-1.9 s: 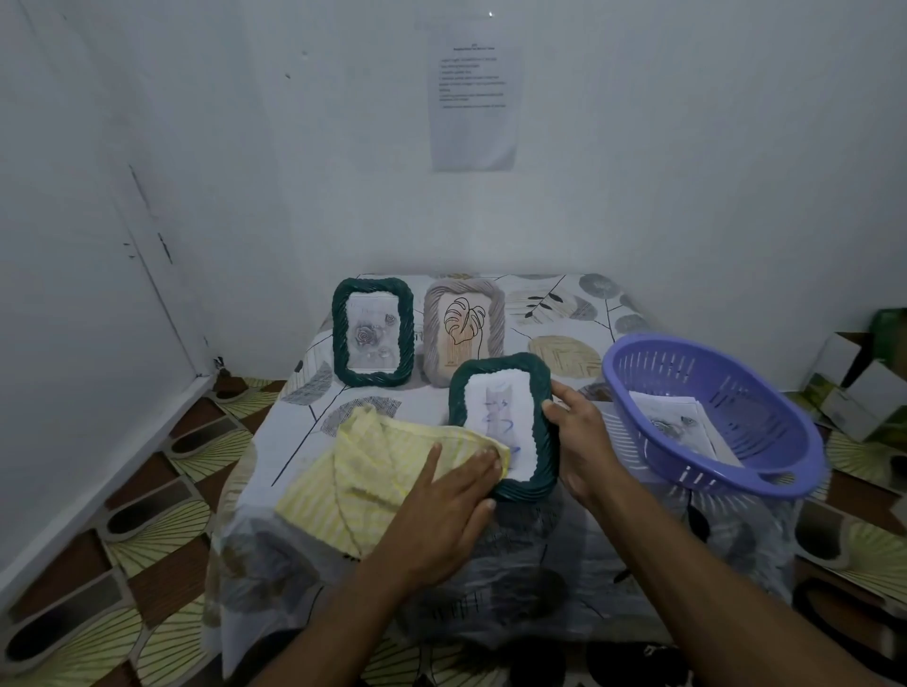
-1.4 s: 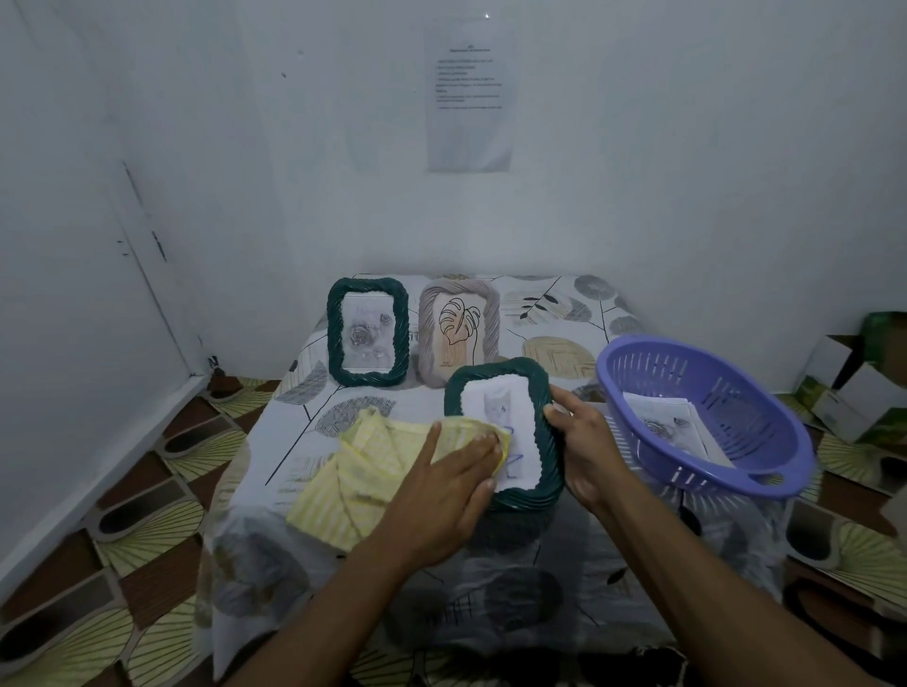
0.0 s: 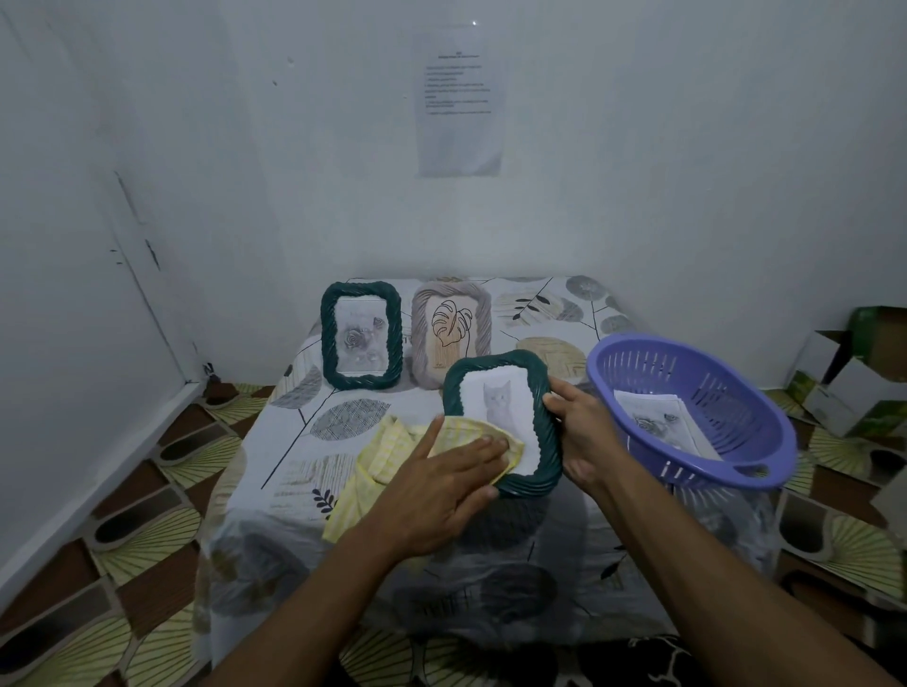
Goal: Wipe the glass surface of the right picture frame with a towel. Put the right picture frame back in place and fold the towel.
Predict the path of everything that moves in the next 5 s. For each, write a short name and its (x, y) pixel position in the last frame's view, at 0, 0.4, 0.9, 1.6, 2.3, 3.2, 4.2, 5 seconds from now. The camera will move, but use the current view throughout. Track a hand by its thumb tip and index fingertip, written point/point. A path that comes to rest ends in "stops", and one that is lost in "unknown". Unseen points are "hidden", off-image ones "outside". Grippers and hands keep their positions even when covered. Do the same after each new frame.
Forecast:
green picture frame with cat drawing: (502, 422) (497, 420) (510, 419) (507, 412) (475, 406) (499, 378) (531, 322) (527, 318)
yellow checked towel: (401, 469) (405, 470) (405, 470) (401, 470) (325, 466) (318, 468) stops
left hand: (495, 481)/(509, 449) (499, 477)/(515, 449) (495, 476)/(509, 453) (472, 461)/(473, 415) (372, 444)/(366, 420) (463, 367)/(480, 352) (461, 409)/(455, 404) (462, 409)/(453, 405)
right hand: (543, 401)/(527, 382) (542, 399)/(525, 381) (552, 400)/(535, 383) (553, 397)/(547, 376) (530, 394)/(524, 372) (548, 330)/(526, 340) (569, 285)/(557, 290) (541, 323)/(542, 302)

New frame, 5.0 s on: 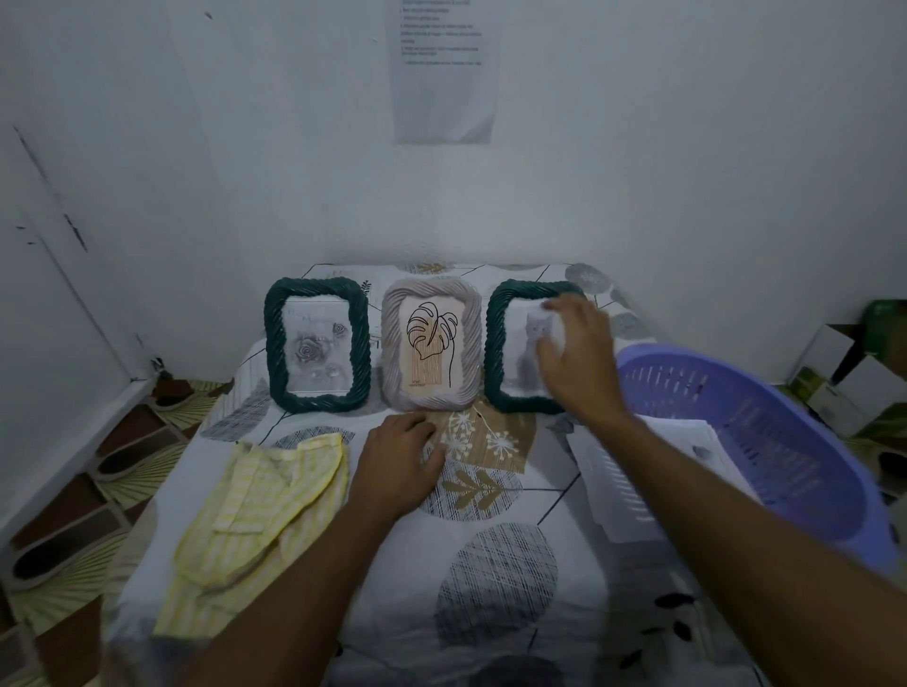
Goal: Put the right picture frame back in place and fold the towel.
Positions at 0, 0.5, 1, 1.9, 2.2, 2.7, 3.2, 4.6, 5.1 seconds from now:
yellow checked towel: (258, 527) (258, 527) (276, 524) (391, 504) (476, 497) (445, 486) (431, 472) (441, 381) (444, 487)
left hand: (444, 445)/(433, 434) (412, 527)/(404, 503) (229, 605)/(236, 560) (338, 421)/(349, 372) (360, 447)/(362, 417) (321, 380)/(315, 388) (420, 387)/(422, 378) (369, 344)/(385, 340) (397, 480)/(390, 481)
right hand: (545, 335)/(545, 307) (484, 503)/(487, 473) (484, 530)/(482, 501) (477, 479)/(467, 480) (511, 404)/(513, 406) (574, 426)/(574, 419) (488, 407)/(477, 403) (506, 348)/(505, 311) (494, 486)/(516, 504)

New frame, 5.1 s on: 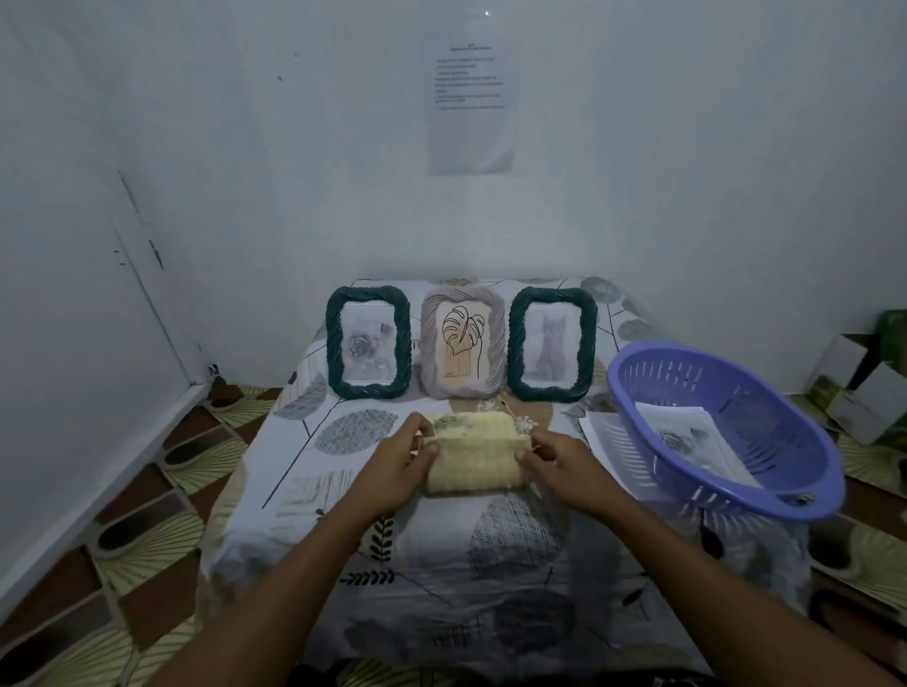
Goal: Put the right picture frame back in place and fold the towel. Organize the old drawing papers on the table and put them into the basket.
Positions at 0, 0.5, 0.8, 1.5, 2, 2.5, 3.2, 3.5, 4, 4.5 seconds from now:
yellow checked towel: (475, 453) (476, 437) (474, 440) (380, 438) (327, 452) stops
stack of white drawing papers: (621, 453) (621, 453) (621, 453) (621, 453) (621, 453) (621, 453) (621, 453) (621, 453) (635, 455) (576, 422)
purple plastic basket: (723, 428) (723, 428) (723, 428) (723, 428) (723, 428) (723, 428) (721, 424) (758, 423) (773, 426) (735, 417)
left hand: (438, 443)/(433, 443) (440, 409)/(437, 410) (440, 415)/(440, 406) (366, 418)/(377, 407) (313, 443)/(297, 421) (312, 448)/(298, 424) (559, 447)/(542, 435) (615, 452)/(577, 443) (622, 459)/(610, 429) (559, 433)/(569, 408)
right hand: (517, 451)/(535, 466) (506, 415)/(520, 430) (504, 420)/(510, 425) (408, 430)/(417, 407) (344, 450)/(358, 429) (356, 450)/(361, 428) (645, 442)/(657, 428) (694, 442)/(704, 439) (703, 439)/(710, 440) (660, 433)/(671, 434)

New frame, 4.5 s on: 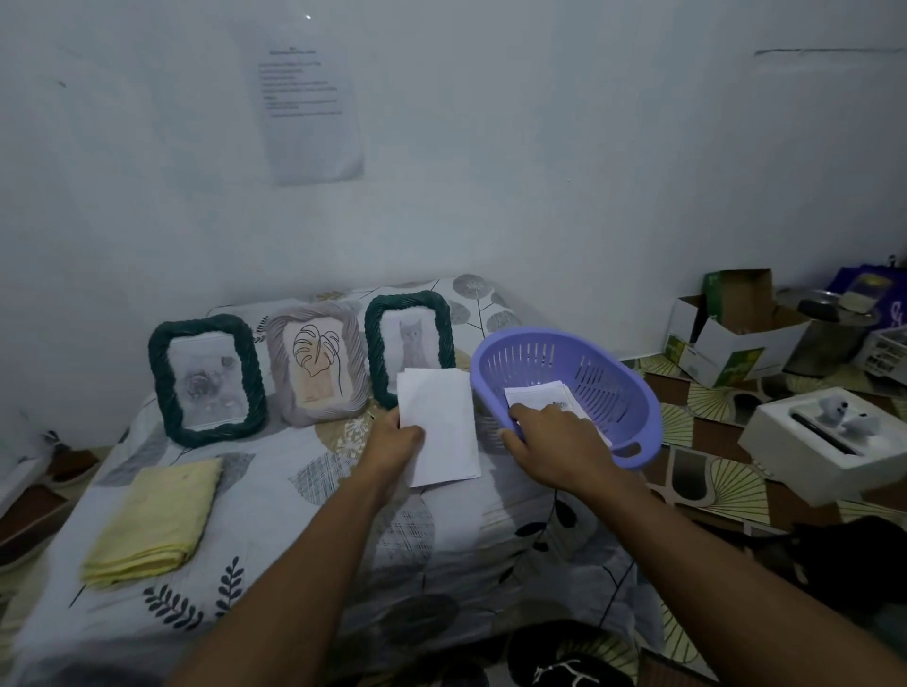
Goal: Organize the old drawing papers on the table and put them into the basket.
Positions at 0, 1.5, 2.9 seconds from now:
stack of white drawing papers: (439, 425) (350, 422) (423, 383)
left hand: (418, 440)/(428, 412) (335, 430)/(353, 420) (395, 391)/(406, 384)
right hand: (502, 423)/(516, 421) (391, 423)/(367, 419) (446, 367)/(441, 366)

